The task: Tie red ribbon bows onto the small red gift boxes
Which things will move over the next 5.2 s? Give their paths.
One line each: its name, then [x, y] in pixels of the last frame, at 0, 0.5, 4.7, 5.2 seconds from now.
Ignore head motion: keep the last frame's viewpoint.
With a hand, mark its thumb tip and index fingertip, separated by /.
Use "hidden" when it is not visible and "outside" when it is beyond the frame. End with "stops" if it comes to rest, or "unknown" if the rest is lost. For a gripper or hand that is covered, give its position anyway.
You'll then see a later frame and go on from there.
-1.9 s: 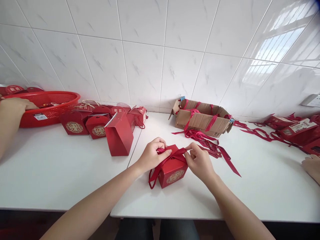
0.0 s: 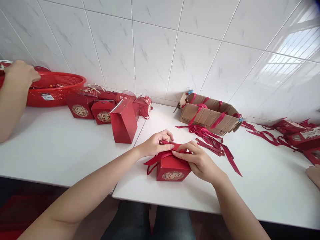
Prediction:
red hexagonal gift box with ribbon bow: [173, 165] [173, 163] [271, 149] [271, 149]
right hand: [187, 156]/[171, 154] [187, 155]/[172, 155] [256, 175]/[259, 171] [201, 140]/[200, 133]

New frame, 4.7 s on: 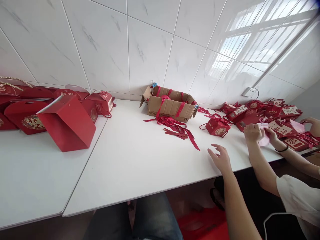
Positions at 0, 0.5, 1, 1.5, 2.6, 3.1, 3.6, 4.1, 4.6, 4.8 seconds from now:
cardboard box of red ribbons: [170, 103] [170, 103] [170, 103] [170, 103] [175, 103] [176, 104] [176, 102] [175, 104] [172, 105] [172, 105]
short dark red handle strap: hidden hidden hidden hidden hidden hidden hidden [161, 87] [139, 116] [131, 118]
right hand: [208, 149]/[211, 146] [165, 130]/[164, 125] [161, 136]/[160, 130] [166, 107]/[171, 95] [176, 127]/[172, 124] [175, 127]/[169, 124] [175, 125]/[169, 124] [172, 114]/[168, 108] [160, 104]/[155, 92] [153, 106]/[149, 102]

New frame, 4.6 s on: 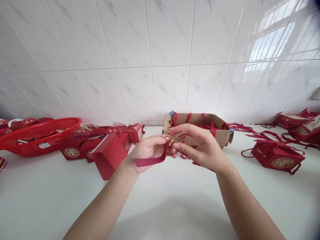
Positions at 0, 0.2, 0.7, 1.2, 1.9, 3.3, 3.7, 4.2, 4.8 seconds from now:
plain red tapered gift box: [110, 156] [110, 156] [110, 156] [110, 156] hidden [149, 139] [144, 139] stops
short dark red handle strap: [156, 159] [148, 164] [150, 166] [152, 171] [192, 222] hidden hidden [157, 153] [157, 153]
left hand: [170, 140]/[173, 146] [163, 143]/[167, 151] [163, 142]/[159, 155] [165, 140]/[160, 155] unknown
right hand: [176, 146]/[170, 133] [169, 149]/[164, 147] [172, 147]/[162, 154] [171, 146]/[160, 152] [228, 177]/[220, 194] unknown

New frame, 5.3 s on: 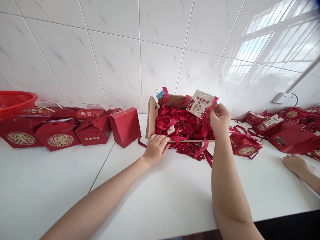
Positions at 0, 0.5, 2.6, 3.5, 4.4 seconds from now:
plain red tapered gift box: [125, 127] [125, 127] [125, 127] [126, 128] [127, 157]
white and red illustrated card: [201, 105] [194, 104] [247, 93] [223, 106] [214, 101]
long red satin ribbon: [206, 123] [198, 124] [216, 138] [204, 155] [204, 155]
left hand: [168, 143]/[170, 141] [168, 143]/[170, 141] [165, 142]/[170, 135] [120, 124]/[108, 121] [114, 150]/[118, 136]
right hand: [207, 108]/[210, 112] [198, 111]/[201, 109] [240, 101]/[243, 100] [223, 112]/[228, 109] [218, 112]/[218, 101]

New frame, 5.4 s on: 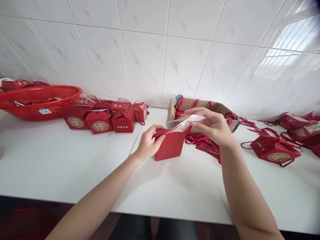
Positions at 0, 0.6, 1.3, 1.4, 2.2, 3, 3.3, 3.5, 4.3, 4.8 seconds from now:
plain red tapered gift box: [169, 144] [170, 146] [169, 146] [169, 146] [169, 146] [167, 147] [142, 155] [140, 160] [166, 147] [167, 147]
short dark red handle strap: [163, 134] [163, 134] [163, 134] [163, 134] [163, 134] [163, 134] [163, 134] [163, 134] [183, 113] [160, 135]
white and red illustrated card: [186, 125] [174, 131] [171, 139] [172, 139] [170, 140] [169, 140] [141, 149] [138, 155] [167, 140] [168, 141]
left hand: [165, 135]/[165, 130] [164, 138]/[161, 125] [164, 136]/[164, 127] [168, 137]/[165, 129] [167, 135]/[163, 128] [167, 134]/[163, 130] [137, 140]/[131, 139] [132, 146]/[127, 145] [163, 134]/[157, 134] [166, 137]/[161, 134]
right hand: [193, 124]/[188, 120] [180, 130]/[179, 129] [177, 136]/[172, 134] [176, 137]/[172, 135] [173, 135]/[173, 135] [170, 136]/[170, 135] [180, 124]/[178, 124] [173, 137]/[170, 136] [183, 125]/[181, 124] [171, 138]/[167, 139]

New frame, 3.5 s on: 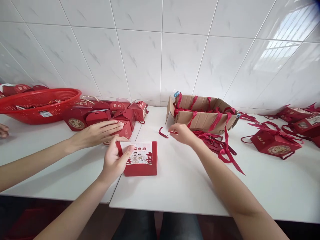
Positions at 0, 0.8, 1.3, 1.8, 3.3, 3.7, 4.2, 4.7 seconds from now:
plain red tapered gift box: [140, 159] [164, 145] [165, 145] [164, 144] [165, 144] [162, 145] stops
short dark red handle strap: [162, 133] [179, 110] [157, 133] [159, 127] [156, 130] [157, 138] stops
white and red illustrated card: [138, 153] [166, 138] [167, 138] [166, 139] [165, 143] [166, 144] [164, 146] [163, 145]
left hand: [132, 145]/[127, 145] [162, 132]/[156, 132] [165, 135]/[160, 132] [166, 135]/[160, 132] [150, 140]/[152, 123] [161, 139]/[160, 138] [160, 137]/[161, 138] [163, 149]/[163, 138]
right hand: [172, 135]/[169, 134] [181, 122]/[179, 122] [169, 136]/[165, 136] [170, 134]/[166, 133] [173, 139]/[173, 140] [168, 143]/[169, 145] stops

